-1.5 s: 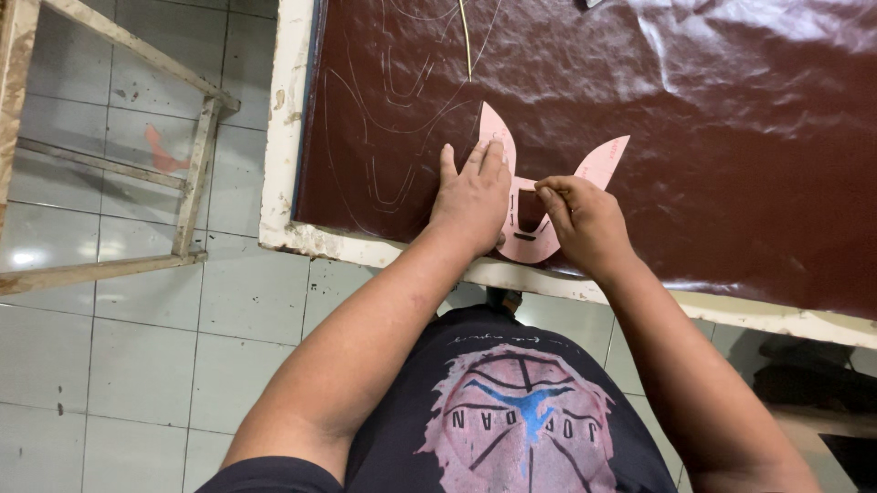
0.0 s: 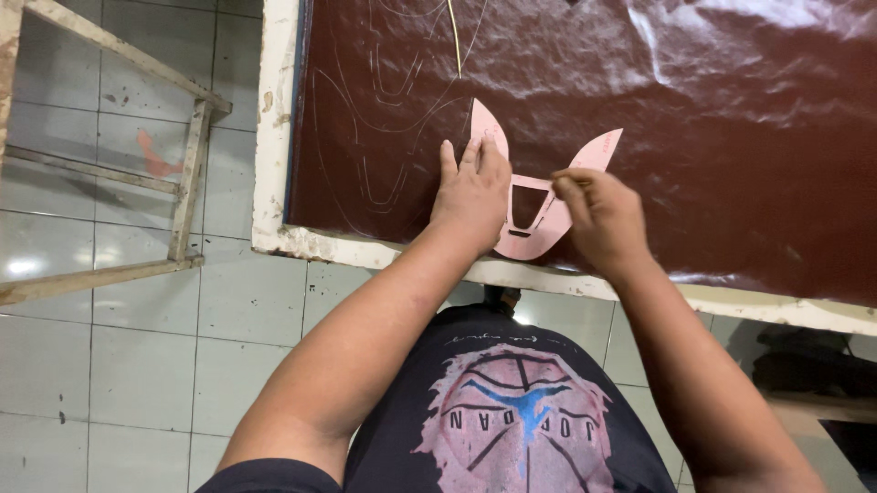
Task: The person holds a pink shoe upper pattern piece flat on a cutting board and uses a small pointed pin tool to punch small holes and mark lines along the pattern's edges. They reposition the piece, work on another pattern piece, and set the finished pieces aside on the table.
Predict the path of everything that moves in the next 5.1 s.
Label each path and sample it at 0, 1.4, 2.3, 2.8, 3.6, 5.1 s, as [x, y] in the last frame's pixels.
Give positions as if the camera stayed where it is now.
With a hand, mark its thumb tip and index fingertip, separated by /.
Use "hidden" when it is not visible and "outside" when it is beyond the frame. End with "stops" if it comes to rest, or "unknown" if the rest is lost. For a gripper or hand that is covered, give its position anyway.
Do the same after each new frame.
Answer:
thin pointed marking tool: [554, 179] [575, 178] [636, 130] [619, 170] [534, 265] [480, 188]
left hand: [490, 214]/[506, 155] [501, 210]/[544, 175] [503, 207]/[544, 176] [498, 207]/[542, 176] [493, 238]/[495, 171] [489, 244]/[489, 149]
right hand: [562, 182]/[561, 175] [584, 177]/[589, 174] [645, 128]/[649, 124] [626, 179]/[628, 172] [539, 277]/[536, 267] [488, 197]/[487, 190]

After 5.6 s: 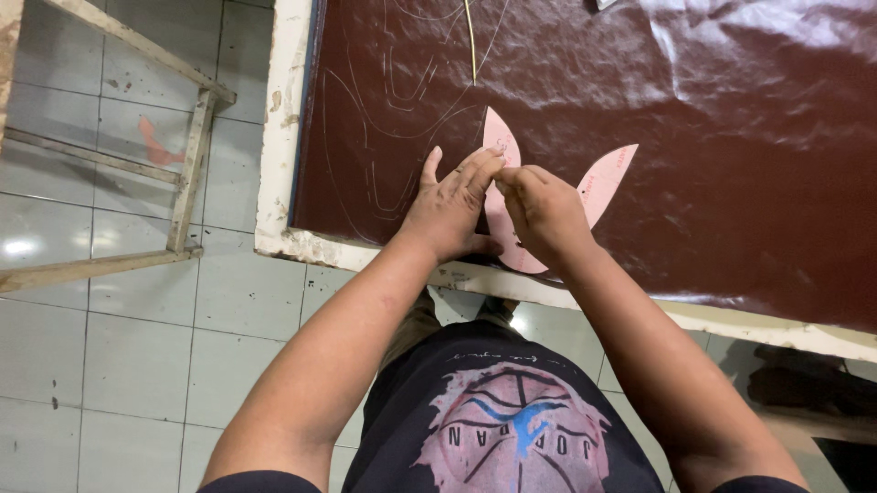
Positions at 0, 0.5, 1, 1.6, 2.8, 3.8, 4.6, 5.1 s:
thin pointed marking tool: [497, 178] [497, 155] [496, 96] [539, 105] [530, 177] [523, 213] [528, 227] [521, 243]
left hand: [499, 250]/[505, 157] [502, 221]/[494, 174] [503, 210]/[486, 164] [497, 242]/[498, 186] [499, 248]/[501, 176] stops
right hand: [501, 188]/[502, 177] [502, 157]/[503, 149] [496, 107]/[502, 104] [535, 102]/[541, 101] [533, 176]/[531, 170] [526, 224]/[524, 215] [533, 230]/[535, 223] [527, 251]/[524, 243]

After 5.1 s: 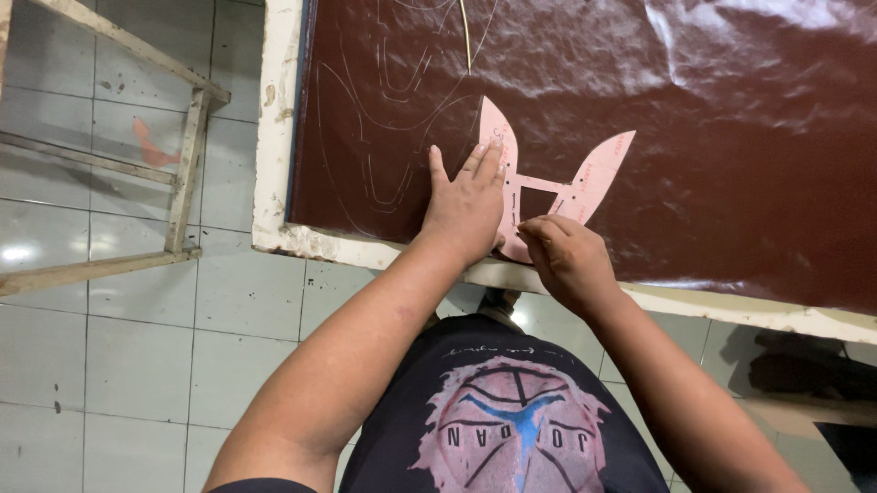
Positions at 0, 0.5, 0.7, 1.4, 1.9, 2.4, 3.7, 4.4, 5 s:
thin pointed marking tool: [521, 229] [529, 234] [525, 236] [526, 234] [566, 221] [550, 235] [606, 200] [611, 184] [654, 181]
left hand: [497, 238]/[499, 162] [491, 229]/[489, 196] [492, 229]/[489, 193] [495, 233]/[489, 196] [496, 237]/[491, 200] [495, 235]/[490, 197] [496, 239]/[496, 170] stops
right hand: [528, 236]/[524, 228] [538, 239]/[536, 232] [532, 247]/[529, 237] [531, 244]/[530, 234] [570, 227]/[572, 222] [556, 244]/[557, 237] [606, 196]/[602, 194] [615, 181]/[610, 177] [649, 173]/[642, 173]

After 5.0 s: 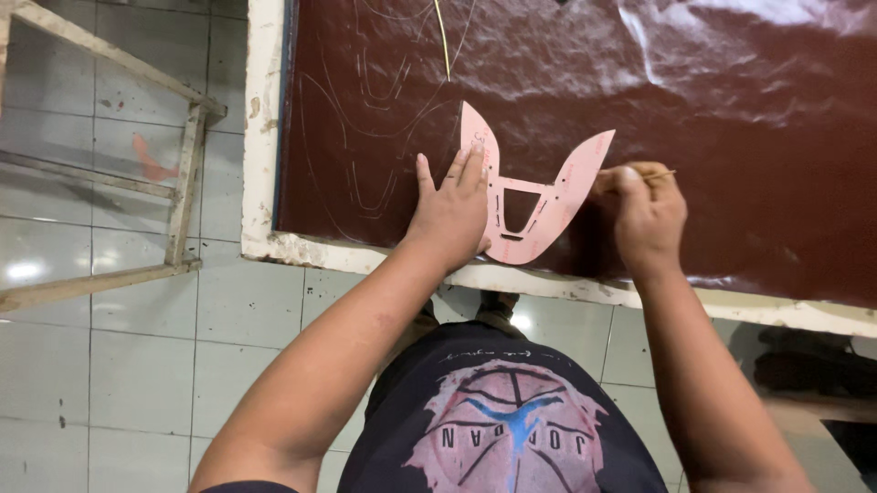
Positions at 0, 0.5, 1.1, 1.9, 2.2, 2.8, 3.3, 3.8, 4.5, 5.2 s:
pink shoe upper pattern piece: [522, 186] [502, 250] [445, 298] [564, 116] [564, 110] [553, 68] stops
thin pointed marking tool: [633, 178] [576, 234] hidden hidden [650, 120] [640, 62] stops
left hand: [484, 244]/[480, 168] [519, 327]/[472, 234] [482, 332]/[436, 286] [496, 137]/[475, 72] [504, 147]/[510, 80] [500, 98]/[492, 34] [500, 99]/[493, 35] [498, 100]/[491, 35] [504, 109]/[488, 37] [505, 108]/[489, 38]
right hand: [628, 170]/[621, 170] [565, 251]/[549, 243] [752, 463]/[726, 424] [773, 144]/[809, 74] [619, 131]/[656, 89] [608, 80]/[635, 37] [605, 87]/[636, 40] stops

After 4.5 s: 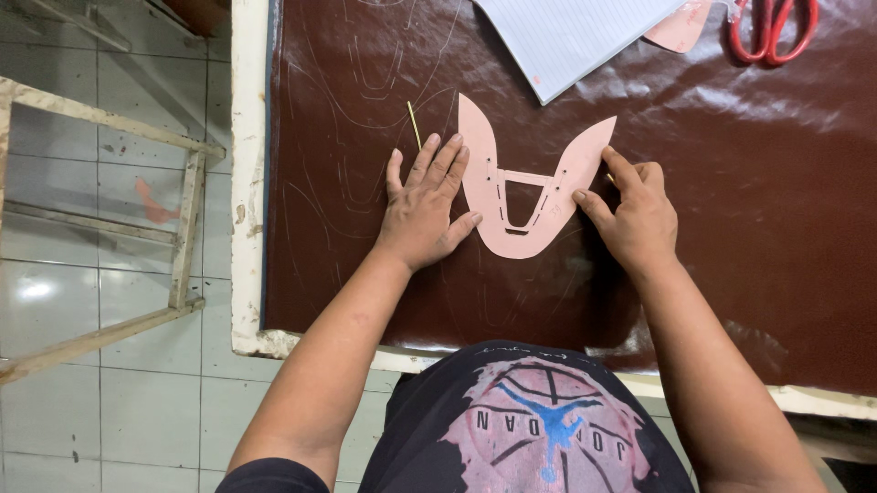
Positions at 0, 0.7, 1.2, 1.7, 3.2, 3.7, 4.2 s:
thin pointed marking tool: [610, 178] [609, 178] [609, 180] [607, 177] [614, 158] hidden hidden
right hand: [577, 198]/[608, 153] [578, 197]/[607, 153] [577, 198]/[607, 153] [576, 197]/[606, 154] [594, 167]/[601, 151] [471, 189]/[468, 182] [467, 164]/[465, 171]

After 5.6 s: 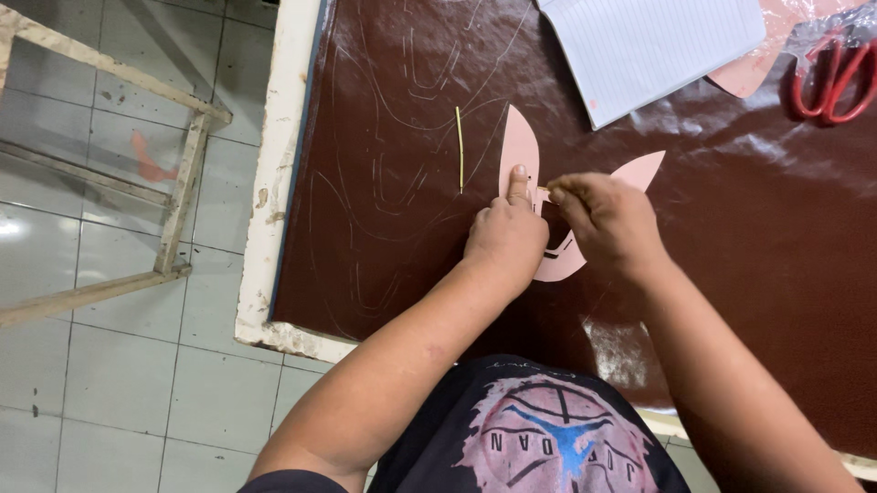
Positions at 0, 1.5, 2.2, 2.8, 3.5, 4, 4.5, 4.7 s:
thin pointed marking tool: [547, 189] [590, 215] [606, 198] [607, 206] [680, 153] [628, 229] [566, 285] [574, 285]
left hand: [525, 228]/[520, 199] [514, 230]/[519, 201] [515, 228]/[521, 185] [524, 236]/[566, 197] [517, 243]/[569, 195] [522, 239]/[567, 196] [522, 229]/[558, 188] [519, 220]/[536, 175]
right hand: [557, 190]/[557, 182] [593, 224]/[597, 220] [608, 202]/[606, 194] [617, 207]/[618, 203] [692, 152]/[695, 154] [638, 238]/[639, 229] [576, 307]/[574, 292] [581, 301]/[579, 288]

